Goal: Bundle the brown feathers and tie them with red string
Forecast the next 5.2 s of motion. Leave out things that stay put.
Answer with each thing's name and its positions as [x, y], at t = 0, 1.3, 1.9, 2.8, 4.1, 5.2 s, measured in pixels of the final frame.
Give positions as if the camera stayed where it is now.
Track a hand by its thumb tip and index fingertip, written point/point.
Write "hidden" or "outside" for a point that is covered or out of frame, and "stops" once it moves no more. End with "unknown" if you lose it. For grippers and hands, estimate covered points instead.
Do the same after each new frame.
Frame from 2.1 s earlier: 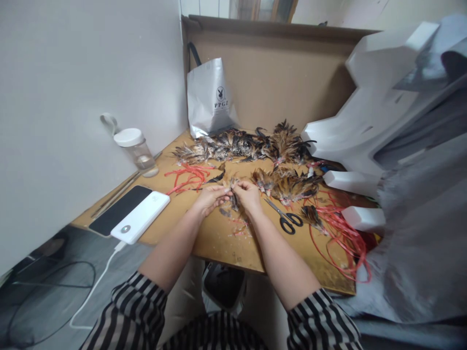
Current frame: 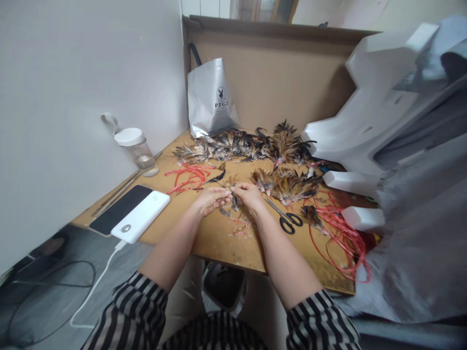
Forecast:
small bunch of brown feathers: [231, 187] [231, 185] [230, 180] [230, 183] [227, 181] [219, 171]
left hand: [231, 193]/[231, 194] [228, 192]/[231, 188] [229, 186]/[228, 186] [229, 188]/[231, 188] [228, 188]/[230, 188] [220, 181]/[221, 183]
right hand: [230, 187]/[234, 191] [235, 183]/[236, 176] [234, 181]/[232, 186] [233, 183]/[234, 185] [228, 190]/[228, 187] [237, 182]/[236, 182]

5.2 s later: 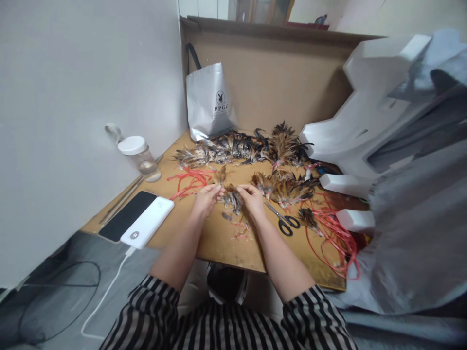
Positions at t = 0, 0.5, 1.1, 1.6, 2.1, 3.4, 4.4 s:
small bunch of brown feathers: [221, 178] [220, 179] [221, 180] [230, 190] [230, 190] [230, 189] [225, 186]
left hand: [223, 188]/[223, 189] [219, 189]/[219, 189] [222, 192]/[223, 192] [227, 196]/[229, 195] stops
right hand: [239, 189]/[237, 188] [233, 199]/[234, 201] [237, 197]/[236, 197] [235, 195]/[237, 192] unknown

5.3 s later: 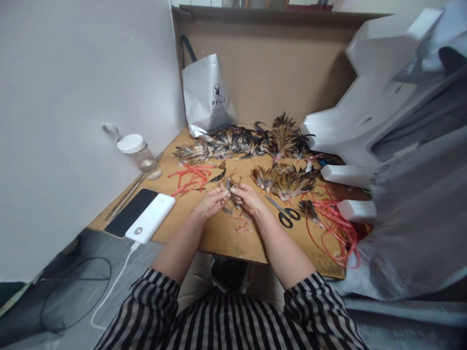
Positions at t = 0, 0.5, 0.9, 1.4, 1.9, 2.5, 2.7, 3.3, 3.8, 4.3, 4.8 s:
small bunch of brown feathers: [228, 185] [233, 185] [228, 183] [221, 175] [221, 176] [228, 182] [229, 181] [223, 178] [226, 181] [228, 181] [217, 175]
left hand: [228, 194]/[229, 193] [232, 195]/[231, 196] [229, 193]/[229, 194] [223, 188]/[223, 190] [222, 187]/[224, 187] [230, 193]/[230, 194] [231, 194]/[231, 195] [226, 189]/[227, 189] [227, 191]/[230, 190] [229, 191]/[230, 192] [219, 185]/[220, 186]
right hand: [232, 190]/[235, 192] [231, 188]/[237, 193] [231, 187]/[234, 189] [226, 195]/[224, 191] [228, 193]/[228, 190] [231, 187]/[231, 188] stops

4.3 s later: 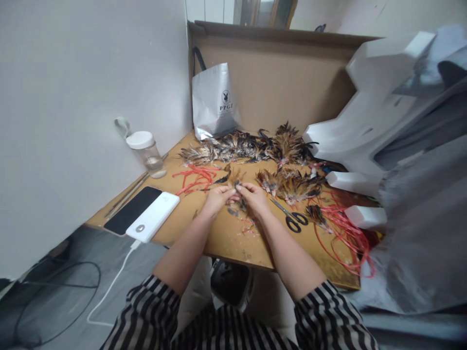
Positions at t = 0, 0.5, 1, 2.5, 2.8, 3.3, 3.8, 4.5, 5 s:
small bunch of brown feathers: [236, 181] [225, 174] [222, 175] [229, 178] [228, 177] [237, 182] [232, 180] [236, 182] [228, 179]
left hand: [237, 191]/[238, 192] [227, 184]/[228, 186] [222, 183]/[223, 183] [231, 189]/[232, 190] [231, 186]/[228, 190] [236, 192]/[237, 192] [233, 191]/[234, 190] [238, 194]/[238, 195] [233, 190]/[232, 192]
right hand: [238, 188]/[237, 190] [240, 188]/[238, 188] [231, 201]/[234, 201] [244, 185]/[243, 183] [249, 179]/[248, 183] [239, 185]/[242, 192] [239, 187]/[240, 188] [237, 188]/[238, 189] [245, 198]/[248, 202]

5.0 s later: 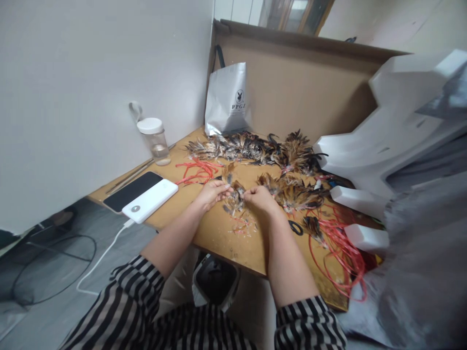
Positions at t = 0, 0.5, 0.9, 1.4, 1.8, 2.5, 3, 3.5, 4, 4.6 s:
small bunch of brown feathers: [228, 175] [228, 175] [228, 175] [228, 175] [219, 171] [217, 172] [226, 174] [238, 182] [230, 177] [236, 182]
left hand: [231, 187]/[230, 188] [231, 188]/[231, 189] [229, 186]/[230, 186] [231, 187]/[231, 187] [222, 179]/[221, 179] [219, 180]/[220, 178] [228, 184]/[228, 185] [235, 192]/[235, 193] [233, 188]/[231, 190] [234, 191]/[234, 192]
right hand: [242, 197]/[244, 201] [242, 201]/[236, 201] [246, 188]/[242, 188] [245, 188]/[242, 188] [243, 194]/[239, 194] [231, 187]/[228, 186] [241, 182]/[244, 189] [238, 186]/[238, 191] [251, 177]/[252, 183] [240, 185]/[240, 189]

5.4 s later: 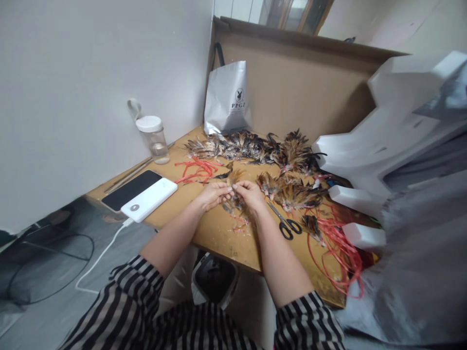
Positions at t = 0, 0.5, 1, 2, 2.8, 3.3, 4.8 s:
small bunch of brown feathers: [234, 179] [233, 176] [233, 175] [227, 173] [227, 172] [230, 176] [232, 176]
right hand: [234, 185]/[235, 188] [234, 183]/[235, 186] [233, 183]/[236, 186] [242, 190]/[242, 194] [251, 191]/[252, 195] [236, 182]/[236, 184] [233, 184]/[234, 186]

